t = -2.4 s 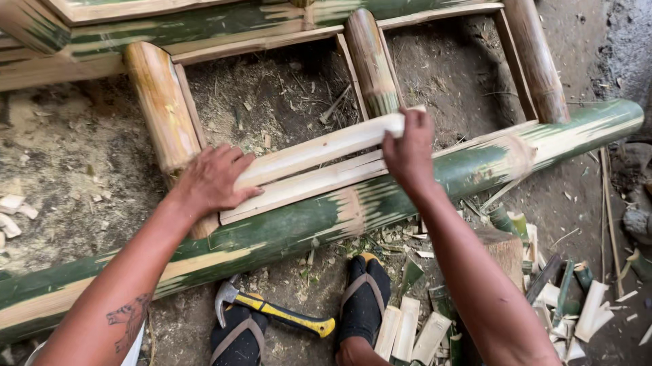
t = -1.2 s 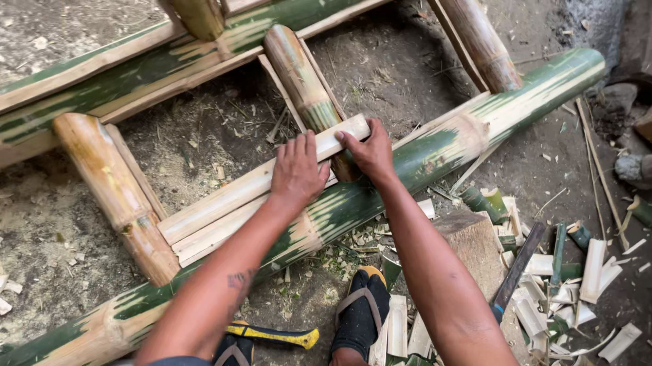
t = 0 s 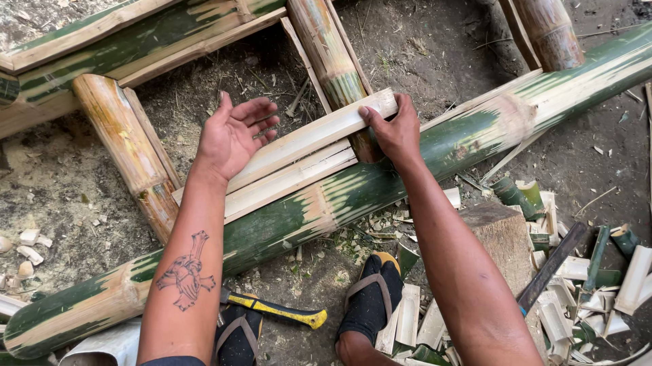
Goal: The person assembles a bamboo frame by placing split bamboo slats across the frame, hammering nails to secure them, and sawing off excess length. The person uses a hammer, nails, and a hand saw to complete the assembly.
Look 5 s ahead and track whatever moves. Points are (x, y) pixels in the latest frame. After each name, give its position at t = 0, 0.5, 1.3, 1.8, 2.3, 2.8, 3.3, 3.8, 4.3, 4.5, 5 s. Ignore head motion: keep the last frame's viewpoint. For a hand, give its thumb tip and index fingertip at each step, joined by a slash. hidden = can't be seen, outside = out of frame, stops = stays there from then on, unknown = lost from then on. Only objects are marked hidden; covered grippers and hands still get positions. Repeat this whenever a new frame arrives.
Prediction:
pale split bamboo slat: (285, 148) (286, 152) (286, 152) (278, 158) (279, 156) (303, 155) (462, 251) (472, 247) (437, 259) (431, 275) (430, 286)
machete with dark wrapped handle: (550, 269) (550, 269) (550, 269) (550, 269) (550, 269) (550, 269) (559, 268) (524, 235) (530, 232) (546, 252) (552, 263)
left hand: (221, 91)/(267, 103) (273, 81)/(288, 88) (263, 53)/(277, 60) (334, 146)/(307, 124) (341, 142)/(310, 127) (362, 136)/(331, 119) (472, 253)/(441, 264) (476, 248)/(452, 260) (429, 271)/(418, 265) (416, 284)/(414, 275) (415, 287)/(415, 280)
right hand: (363, 110)/(390, 102) (362, 111)/(391, 101) (361, 112)/(388, 104) (358, 113)/(386, 105) (361, 115)/(389, 106) (447, 185)/(477, 171) (493, 306)/(492, 298) (470, 288)/(488, 279) (470, 284)/(480, 281) (478, 300)/(489, 299) (491, 317)/(503, 313)

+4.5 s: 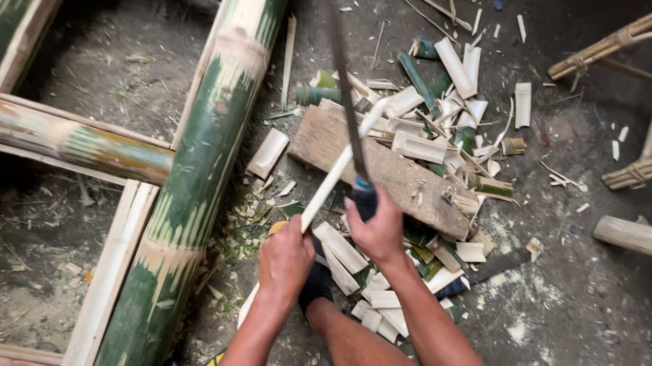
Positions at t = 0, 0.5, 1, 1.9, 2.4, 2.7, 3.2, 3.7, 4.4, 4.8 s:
pale split bamboo slat: (311, 211) (315, 222) (316, 213) (311, 185) (301, 186) (323, 185) (209, 154) (111, 243) (73, 265) (69, 286)
yellow and black claw hammer: (214, 361) (214, 361) (214, 361) (214, 361) (214, 361) (214, 361) (214, 361) (214, 361) outside outside
machete with dark wrapped handle: (351, 117) (358, 123) (359, 125) (359, 104) (349, 105) (381, 117) (346, 121) (283, 172) stops
left hand: (304, 230)/(300, 225) (303, 235)/(301, 229) (296, 232)/(294, 228) (299, 207)/(300, 207) (314, 209)/(304, 220) (323, 197)/(310, 221) (215, 163)/(208, 166) (113, 231)/(80, 221) (47, 276)/(3, 271) outside
right hand: (348, 199)/(360, 189) (361, 206)/(369, 193) (357, 206)/(366, 193) (355, 188)/(366, 182) (347, 187)/(356, 183) (355, 195)/(367, 190) (336, 201)/(359, 179) (186, 237)/(171, 225) (245, 325)/(227, 308) outside

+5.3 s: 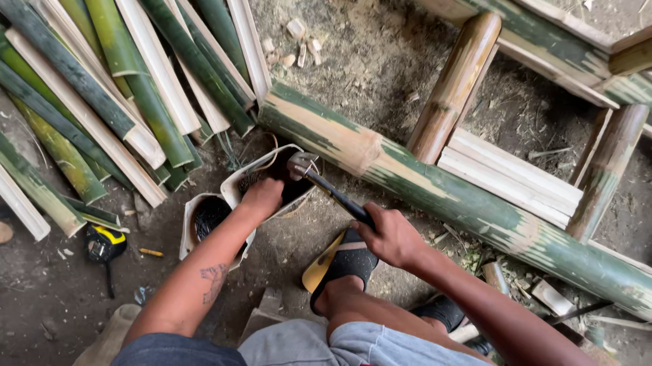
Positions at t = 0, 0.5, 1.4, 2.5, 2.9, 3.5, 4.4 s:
yellow and black claw hammer: (336, 193) (358, 201) (593, 279) (615, 285) (613, 281) (619, 281) (599, 276)
left hand: (279, 198)/(279, 191) (285, 189)/(282, 188) (600, 217)/(599, 212) (572, 227)/(574, 228) (573, 228)/(576, 226) (558, 225)/(553, 223) (558, 224)/(556, 222)
right hand: (356, 226)/(366, 226) (377, 236)/(390, 240) (591, 302)/(576, 314) (608, 307)/(592, 312) (602, 302)/(588, 310) (619, 298)/(607, 306) (592, 294)/(577, 301)

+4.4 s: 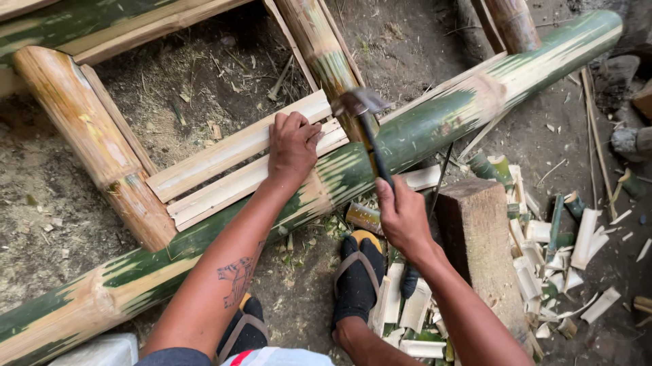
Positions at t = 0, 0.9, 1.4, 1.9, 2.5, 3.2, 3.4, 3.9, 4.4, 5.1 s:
pale split bamboo slat: (238, 147) (238, 147) (245, 144) (232, 155) (225, 160) stops
yellow and black claw hammer: (375, 153) (370, 158) (370, 153) (280, 196) outside outside (183, 331) (362, 150) (360, 147) (369, 142)
left hand: (321, 130)/(319, 129) (296, 103)/(294, 111) (288, 102)/(278, 121) (204, 191)/(187, 178) (121, 365)/(115, 356) outside (61, 364)/(53, 365) (289, 96)/(291, 90) (313, 109)/(311, 109) (315, 110)/(312, 108)
right hand: (378, 181)/(383, 190) (377, 188)/(384, 202) (376, 182)/(375, 200) (313, 232)/(335, 240) outside outside (215, 355)/(256, 334) (372, 180)/(376, 201) (363, 178)/(368, 191) (366, 181)/(370, 191)

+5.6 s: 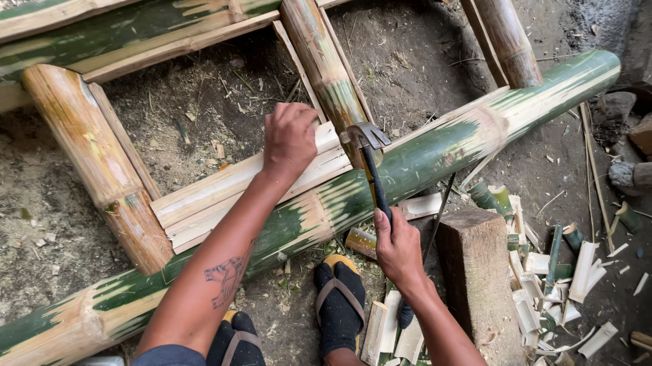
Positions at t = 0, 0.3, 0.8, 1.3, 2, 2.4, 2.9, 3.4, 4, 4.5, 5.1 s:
yellow and black claw hammer: (374, 178) (377, 174) (392, 173) (364, 167) (366, 176) (183, 363) outside outside (165, 294) (180, 280) (152, 234)
left hand: (316, 121)/(318, 116) (308, 115)/(297, 149) (303, 117)/(297, 151) (305, 117)/(298, 151) (302, 121)/(298, 134) (46, 342)/(34, 330) outside outside (114, 248)/(108, 244) (160, 213)/(164, 220) (169, 227)/(165, 216)
right hand: (379, 212)/(380, 225) (386, 213)/(388, 221) (387, 202)/(387, 205) (381, 200)/(383, 206) (377, 205)/(382, 220) (254, 346)/(287, 335) outside outside (212, 302)/(237, 305) (222, 297)/(241, 307) (201, 250)/(223, 260)

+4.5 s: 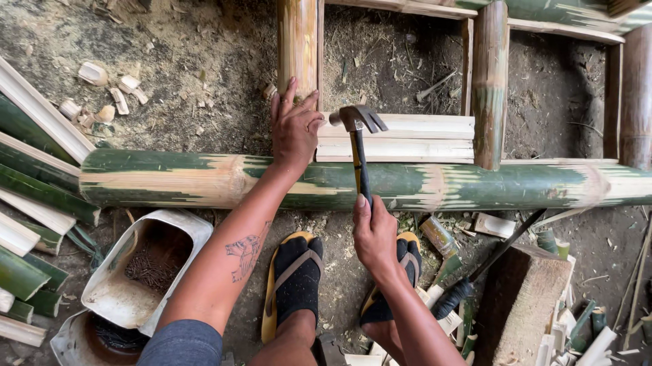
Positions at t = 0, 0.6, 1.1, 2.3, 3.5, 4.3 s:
yellow and black claw hammer: (361, 163) (350, 119) (355, 133) (354, 147) (171, 121) (171, 121)
long pale split bamboo slat: (18, 331) (18, 331) (18, 331) (18, 331) (18, 331) outside
left hand: (321, 117)/(322, 124) (329, 130)/(330, 121) (350, 159)/(338, 125) (342, 161)/(337, 135) (97, 304)/(85, 293) (43, 303)/(74, 295)
right hand: (362, 197)/(360, 215) (360, 155)/(361, 174) (358, 169)/(355, 175) (353, 182)/(358, 186) (129, 313)/(134, 290) (66, 318)/(61, 298)

